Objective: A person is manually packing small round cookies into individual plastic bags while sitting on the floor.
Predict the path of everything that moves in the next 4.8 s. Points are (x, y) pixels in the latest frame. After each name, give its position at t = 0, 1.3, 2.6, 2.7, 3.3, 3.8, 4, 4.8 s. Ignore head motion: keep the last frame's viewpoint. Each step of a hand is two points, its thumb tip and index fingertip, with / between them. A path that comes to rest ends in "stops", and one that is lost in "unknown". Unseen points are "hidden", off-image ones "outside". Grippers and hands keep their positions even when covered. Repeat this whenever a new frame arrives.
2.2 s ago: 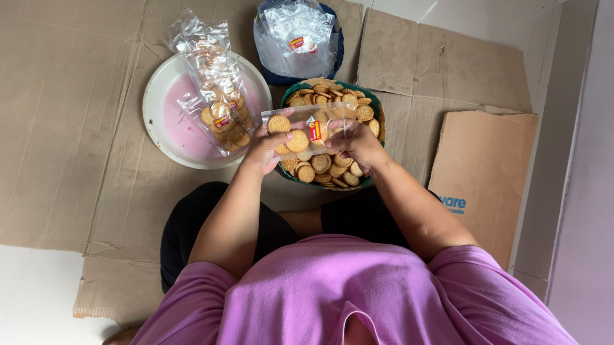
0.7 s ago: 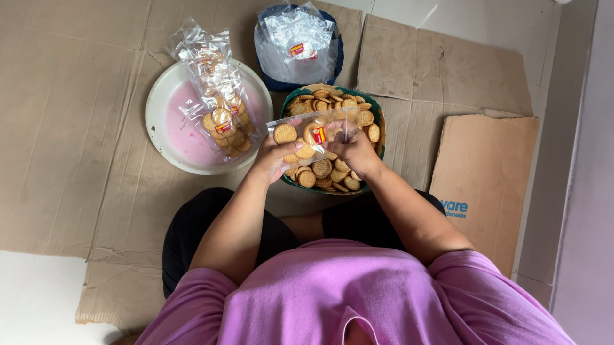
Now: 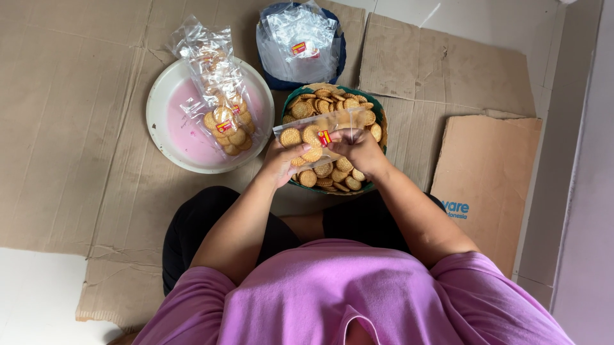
clear plastic cookie bag with red label: (319, 137) (316, 136) (295, 113) (293, 114) (297, 118) (300, 122) (301, 123) (307, 128)
small round cookie: (314, 135) (304, 133) (277, 112) (276, 113) (280, 117) (283, 119) (284, 120) (291, 124)
small round cookie: hidden hidden hidden hidden hidden (361, 98) (356, 100) (327, 133)
left hand: (312, 146)/(305, 125) (308, 144)/(301, 133) (274, 121)/(272, 115) (274, 120)/(273, 116) (277, 126)/(273, 120) (280, 124)/(275, 119) (281, 129)/(277, 121) (289, 134)/(284, 124)
right hand: (326, 148)/(326, 139) (335, 149)/(324, 136) (337, 125)/(336, 123) (319, 150)/(321, 137) (328, 149)/(333, 140) (371, 99)/(377, 94) (365, 99)/(372, 95) (334, 135)/(331, 120)

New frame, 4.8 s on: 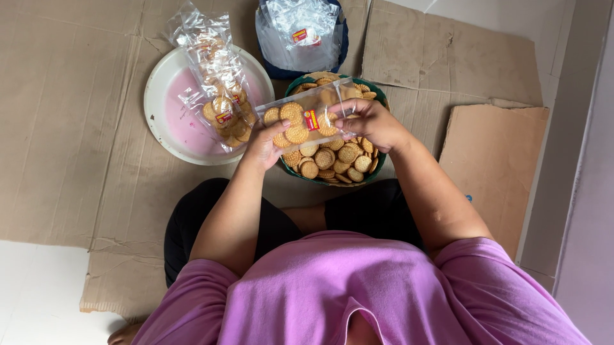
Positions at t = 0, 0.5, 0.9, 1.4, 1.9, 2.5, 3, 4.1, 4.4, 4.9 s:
clear plastic cookie bag with red label: (308, 118) (310, 119) (311, 120) (310, 117) (309, 116) (304, 106) (293, 100) (302, 109) stops
small round cookie: (292, 114) (296, 116) (296, 118) (293, 114) (293, 113) (285, 103) (274, 100) (283, 106) stops
small round cookie: (328, 124) (321, 129) (317, 131) (312, 126) (311, 126) (305, 115) (296, 109) (304, 117) stops
small round cookie: hidden hidden hidden hidden hidden hidden hidden (368, 79) (361, 85) (358, 91)
left hand: (290, 124)/(285, 115) (292, 125)/(288, 116) (295, 128)/(289, 117) (293, 122)/(286, 115) (298, 127)/(289, 113) (288, 115)/(278, 102) (279, 110)/(265, 99) (286, 118)/(274, 106) stops
right hand: (335, 125)/(333, 110) (334, 128)/(328, 114) (332, 131)/(325, 116) (335, 128)/(326, 116) (335, 131)/(327, 117) (342, 110)/(343, 110) (300, 146)/(301, 135) (371, 87)/(385, 79) (362, 90)/(376, 81) (360, 93)/(371, 82)

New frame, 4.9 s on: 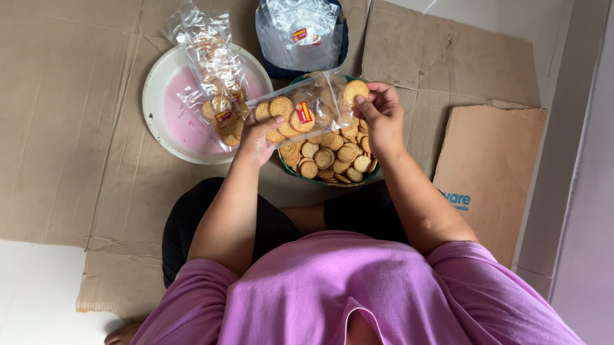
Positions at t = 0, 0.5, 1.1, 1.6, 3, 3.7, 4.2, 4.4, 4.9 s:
clear plastic cookie bag with red label: (300, 111) (304, 116) (307, 118) (312, 120) (328, 148) stops
small round cookie: (281, 107) (288, 111) (290, 114) (296, 114) hidden hidden hidden hidden hidden
small round cookie: (302, 120) (307, 124) (308, 126) (313, 129) hidden hidden hidden hidden hidden
small round cookie: (356, 93) (329, 110) (318, 108) (320, 112) hidden hidden hidden hidden hidden
left hand: (283, 120)/(272, 107) (289, 125)/(280, 110) (296, 126)/(286, 110) (302, 126)/(293, 112) (321, 156)/(324, 137) (323, 162)/(324, 140) (329, 167)/(328, 144) stops
right hand: (358, 96)/(369, 85) (333, 121)/(336, 109) (334, 110)/(331, 109) (328, 128)/(327, 109) (342, 147)/(338, 141) (343, 142)/(346, 135) (352, 151)/(338, 144) (351, 147)/(339, 139) (336, 151)/(337, 142)

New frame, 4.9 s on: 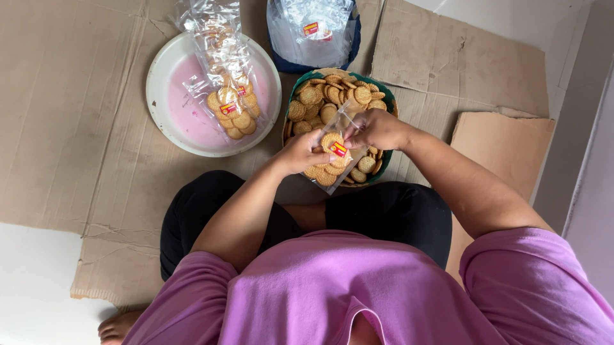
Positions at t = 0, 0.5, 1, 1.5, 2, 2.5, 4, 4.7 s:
clear plastic cookie bag with red label: (337, 148) (335, 146) (336, 150) (337, 149) (334, 148) (321, 131) (328, 141) (326, 142)
small round cookie: hidden hidden hidden hidden hidden hidden (357, 100) (340, 135)
left hand: (338, 161)/(336, 144) (333, 154)/(334, 137) (337, 158)/(338, 143) (333, 163)/(338, 140) (328, 150)/(331, 142) (314, 132)/(320, 123) (324, 149)/(332, 123) (323, 147)/(327, 123)
right hand: (345, 149)/(345, 140) (352, 143)/(345, 136) (352, 149)/(349, 149) (354, 147)/(345, 139) (346, 141)/(338, 135) (366, 91)/(363, 84) (364, 103)/(367, 91) (343, 129)/(344, 121)

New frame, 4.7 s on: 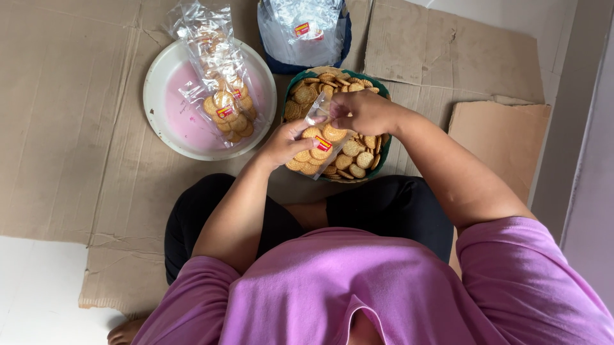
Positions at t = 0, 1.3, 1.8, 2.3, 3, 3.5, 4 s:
clear plastic cookie bag with red label: (320, 140) (319, 116) (319, 117) (326, 127) (320, 151) (319, 141) (319, 142)
small round cookie: (334, 131) (336, 119) (337, 120) (342, 126) (331, 145) (329, 129) (329, 133)
right hand: (336, 125)/(337, 117) (345, 116)/(347, 111) (344, 119)/(346, 113) (348, 124)/(350, 118) (335, 138)/(333, 130) (353, 159)/(356, 136) (369, 126)/(366, 117)

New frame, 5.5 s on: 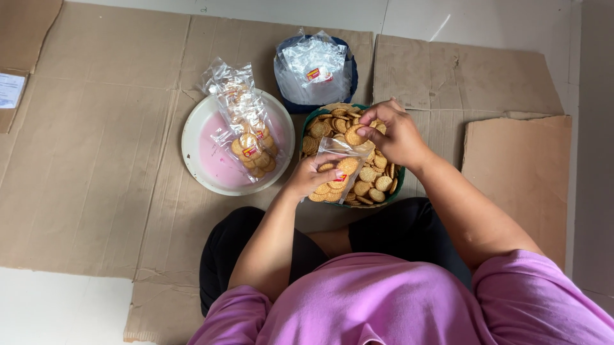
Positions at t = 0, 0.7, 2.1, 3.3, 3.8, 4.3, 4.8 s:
clear plastic cookie bag with red label: (334, 172) (337, 174) (341, 180) (336, 178) (338, 176) (338, 176) (343, 182)
small round cookie: (356, 135) (350, 147) (335, 167) (329, 167) (331, 165) (330, 166) (334, 170)
left hand: (342, 176)/(343, 158) (342, 173)/(344, 159) (348, 181)/(348, 173) (341, 169)/(341, 166) (329, 149)/(339, 164) (326, 149)/(328, 155) (327, 154)/(326, 160)
right hand: (359, 132)/(365, 124) (349, 145)/(353, 139) (341, 168)/(337, 160) (350, 160)/(351, 153) (349, 154)/(354, 154) (355, 157)/(356, 161) (353, 152)/(356, 156)

